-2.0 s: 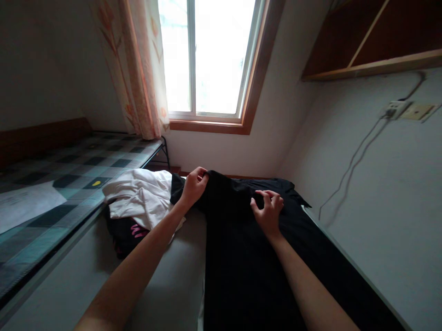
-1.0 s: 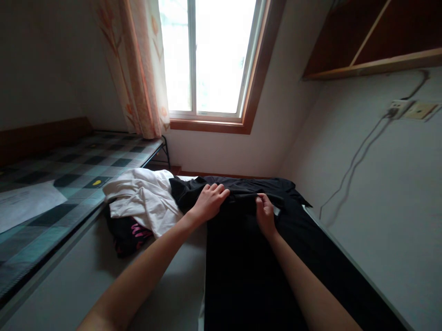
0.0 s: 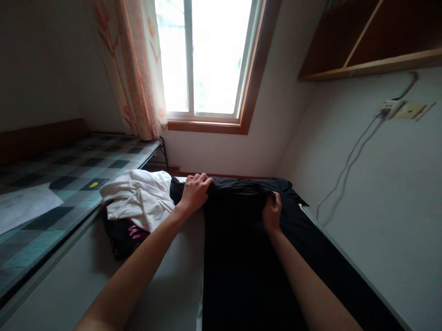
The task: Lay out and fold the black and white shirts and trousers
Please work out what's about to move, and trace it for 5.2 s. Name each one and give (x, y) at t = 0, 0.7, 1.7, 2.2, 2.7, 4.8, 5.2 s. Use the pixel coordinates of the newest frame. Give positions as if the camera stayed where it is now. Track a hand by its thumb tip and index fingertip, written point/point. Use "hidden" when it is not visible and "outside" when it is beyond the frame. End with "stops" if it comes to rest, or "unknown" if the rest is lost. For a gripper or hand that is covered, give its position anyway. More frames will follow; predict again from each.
black Nike T-shirt: (238, 253) (236, 250) (241, 261) (246, 260) (247, 261) (252, 263) (267, 279)
left hand: (206, 192)/(212, 184) (192, 174)/(195, 170) (235, 229)/(239, 205) (222, 212)/(220, 212) (198, 191)/(200, 189) unknown
right hand: (269, 193)/(266, 194) (253, 195)/(247, 196) (268, 195)/(267, 196) (291, 195)/(291, 192) (286, 199)/(284, 189) (281, 195)/(276, 191) (281, 231)/(275, 223)

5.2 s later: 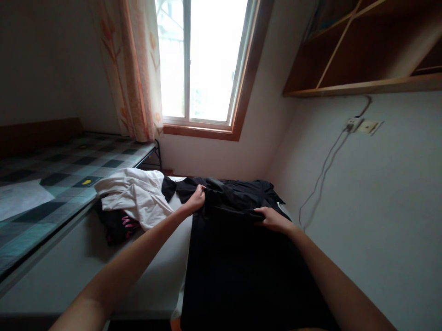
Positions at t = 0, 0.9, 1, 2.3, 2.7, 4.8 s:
black Nike T-shirt: (242, 262) (237, 270) (238, 270) (251, 247) (246, 262) (238, 239)
left hand: (207, 191)/(207, 191) (189, 209)/(188, 203) (185, 212)/(182, 207) (203, 147)/(202, 154) (196, 200)/(198, 195) (186, 177)/(185, 174)
right hand: (257, 222)/(253, 216) (255, 218)/(255, 217) (258, 202)/(257, 202) (288, 163)/(288, 156) (261, 201)/(263, 200) (272, 187)/(276, 189)

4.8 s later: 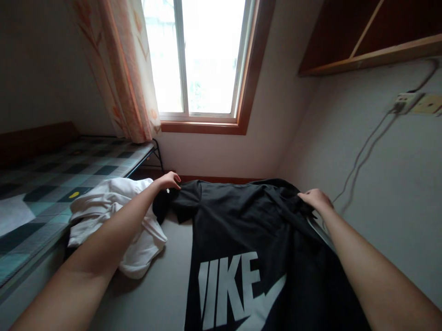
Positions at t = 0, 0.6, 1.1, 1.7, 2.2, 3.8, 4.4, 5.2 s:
black Nike T-shirt: (256, 271) (253, 272) (253, 273) (253, 273) (253, 273) (267, 262) (249, 233) (249, 235)
left hand: (185, 186)/(182, 182) (210, 202)/(208, 191) (209, 202)/(208, 191) (206, 213)/(207, 202) (195, 246)/(207, 238) (197, 278)/(211, 277) (191, 229)/(189, 233) (181, 244)/(194, 230)
right hand: (296, 193)/(300, 195) (297, 184)/(301, 181) (257, 193)/(261, 187) (273, 215)/(272, 204) (295, 244)/(291, 235) (351, 288)/(343, 294) (302, 272)/(313, 279) (320, 299)/(314, 275)

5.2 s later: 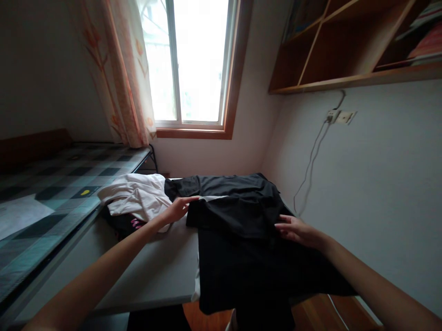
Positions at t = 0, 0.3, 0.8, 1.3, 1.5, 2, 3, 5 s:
black Nike T-shirt: (236, 207) (237, 208) (248, 221) (247, 235) stops
white T-shirt: (136, 197) (136, 197) (136, 197) (136, 197) (136, 197) (136, 197) (137, 196) (158, 157)
left hand: (192, 208)/(200, 199) (188, 203)/(196, 202) (191, 233)/(193, 227) (202, 215)/(205, 210) (191, 200)/(196, 193) (181, 196)/(185, 196) (184, 199)/(185, 198) (140, 145)/(137, 142)
right hand: (274, 225)/(273, 217) (275, 213)/(275, 214) unknown

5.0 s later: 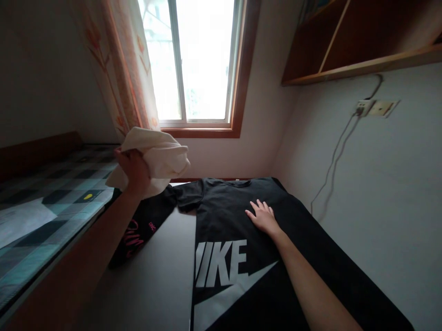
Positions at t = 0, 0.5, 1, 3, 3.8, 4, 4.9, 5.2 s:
white T-shirt: (155, 161) (200, 184) (219, 216) (225, 217) (230, 221) (230, 221) (227, 225) (227, 225)
right hand: (247, 210)/(251, 202) (255, 195)/(248, 192) (257, 201)/(254, 195) (266, 203)/(265, 196) (293, 195)/(285, 195) (268, 203)/(268, 198) (243, 208)/(241, 203) (249, 204)/(248, 203)

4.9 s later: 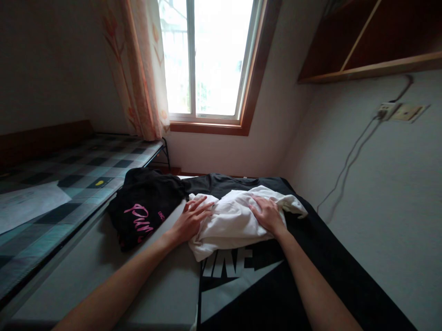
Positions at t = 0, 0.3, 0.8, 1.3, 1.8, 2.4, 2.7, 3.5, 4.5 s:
left hand: (202, 218)/(215, 215) (202, 214)/(203, 214) (203, 221)/(219, 211) (205, 218)/(208, 220) (207, 217)/(203, 210) (202, 211)/(200, 215) stops
right hand: (251, 205)/(249, 200) (258, 201)/(257, 201) (261, 201)/(260, 204) (261, 202)/(259, 206) stops

